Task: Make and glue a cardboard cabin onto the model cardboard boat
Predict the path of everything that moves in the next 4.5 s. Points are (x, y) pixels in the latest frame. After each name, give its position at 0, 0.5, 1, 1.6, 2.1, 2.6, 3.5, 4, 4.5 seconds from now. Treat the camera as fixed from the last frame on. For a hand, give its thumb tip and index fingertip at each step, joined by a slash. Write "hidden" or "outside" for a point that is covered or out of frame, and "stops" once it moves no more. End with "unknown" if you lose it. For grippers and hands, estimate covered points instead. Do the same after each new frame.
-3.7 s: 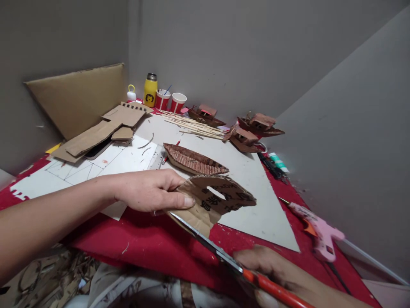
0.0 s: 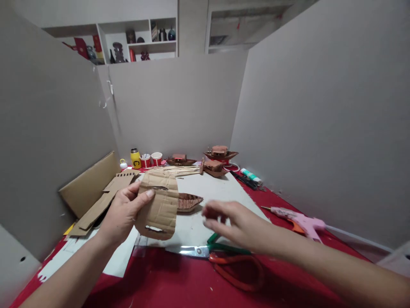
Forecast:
small slotted cardboard piece with black print: (158, 204) (158, 211) (159, 200) (170, 179) (167, 179) (165, 181) (159, 178) (159, 178) (168, 180)
scissors with orange and green handles: (210, 252) (210, 253) (244, 254) (219, 220) (215, 209) (211, 213) (198, 217) (192, 219) (200, 220)
left hand: (155, 190)/(158, 181) (154, 193)/(157, 181) (156, 190)/(156, 181) (169, 183)/(169, 175) (165, 186)/(165, 179) (163, 185)/(161, 179) (161, 181)/(157, 176) (159, 179)/(151, 176) (163, 183)/(159, 174)
right hand: (205, 225)/(205, 225) (242, 267)/(227, 254) (261, 290)/(241, 256) (222, 245)/(227, 242) (218, 228)/(232, 229) (219, 216)/(224, 246) (210, 220)/(199, 250) (199, 223)/(189, 246) (201, 231)/(211, 248)

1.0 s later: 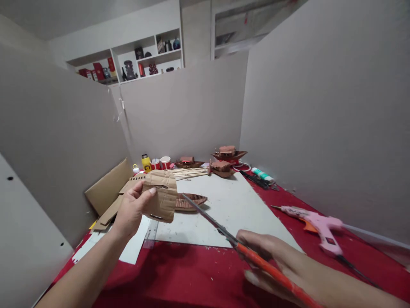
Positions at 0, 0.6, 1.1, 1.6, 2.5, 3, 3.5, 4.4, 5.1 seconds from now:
small slotted cardboard piece with black print: (160, 196) (171, 180) (169, 180) (168, 182) (162, 179) (162, 179) (171, 180) (167, 188) (163, 191)
scissors with orange and green handles: (236, 243) (215, 215) (213, 205) (205, 207) (195, 211) (191, 213) (197, 214) (212, 207) (203, 214)
left hand: (157, 187)/(158, 181) (170, 183)/(170, 176) (168, 185)/(168, 180) (166, 185)/(164, 180) (164, 181)/(160, 177) (162, 180)/(156, 178) (166, 183)/(163, 176) (167, 187)/(170, 184) (172, 190)/(170, 193)
right hand: (247, 272)/(236, 246) (216, 235)/(223, 234) (215, 222)/(229, 223) (210, 208)/(218, 235) (203, 212)/(196, 239) (195, 215)/(189, 236) (196, 222)/(208, 238) (218, 226)/(237, 220) (210, 229)/(224, 225)

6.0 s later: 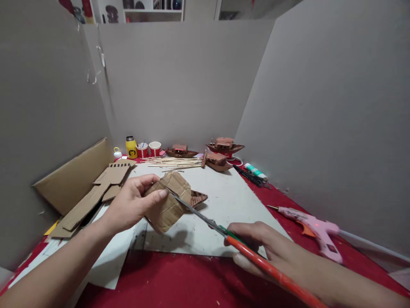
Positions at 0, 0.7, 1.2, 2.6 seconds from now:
small slotted cardboard piece with black print: (170, 202) (167, 208) (170, 209) (162, 185)
scissors with orange and green handles: (225, 234) (227, 238) (231, 237) (255, 238)
left hand: (170, 192)/(170, 192) (172, 194)/(179, 187) (175, 197)/(182, 186) (153, 175)/(144, 176)
right hand: (228, 254)/(241, 264) (230, 258)/(243, 263) (231, 256)/(245, 264) (253, 262)/(269, 271)

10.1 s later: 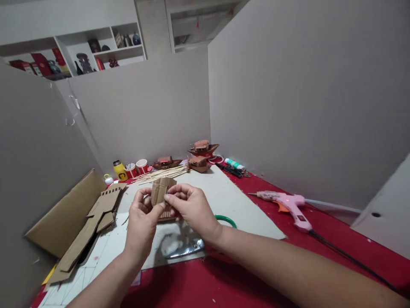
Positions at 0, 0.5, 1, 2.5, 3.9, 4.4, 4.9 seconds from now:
small slotted cardboard piece with black print: (163, 195) (161, 202) (164, 200) (134, 172) (146, 190) (141, 210) (143, 214)
scissors with orange and green handles: (205, 244) (205, 244) (205, 244) (204, 245) hidden (204, 212) (199, 212)
left hand: (166, 200)/(155, 192) (169, 203)/(166, 198) (170, 199)/(165, 200) (131, 184)/(123, 179) (136, 219)/(140, 213) (138, 212)/(139, 204) (144, 218)/(146, 205)
right hand: (163, 195)/(168, 195) (165, 201)/(171, 205) (168, 200)/(171, 204) (222, 243)/(219, 243) unknown

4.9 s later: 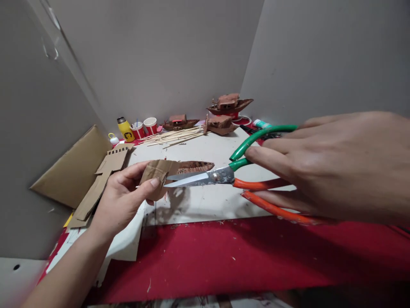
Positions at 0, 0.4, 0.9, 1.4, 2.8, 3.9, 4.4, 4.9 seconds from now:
small slotted cardboard piece with black print: (159, 175) (164, 186) (161, 168) (166, 175) (177, 185) (177, 190) (182, 210) (178, 190)
scissors with orange and green handles: (233, 175) (228, 182) (230, 168) (227, 178) (241, 190) (243, 201) (247, 212) (235, 215)
left hand: (161, 180)/(162, 165) (168, 189)/(168, 172) (150, 179)/(154, 162) (157, 176)/(162, 165) (168, 185)/(172, 187) (170, 188)/(165, 189) (174, 217)/(171, 192) (184, 208)/(169, 186)
right hand: (253, 190)/(283, 175) (245, 196)/(264, 177) (239, 183)/(263, 178) (233, 192)/(251, 187) (257, 203)/(282, 199) (248, 217)/(270, 215) (260, 229)/(287, 228) (258, 247)/(275, 236)

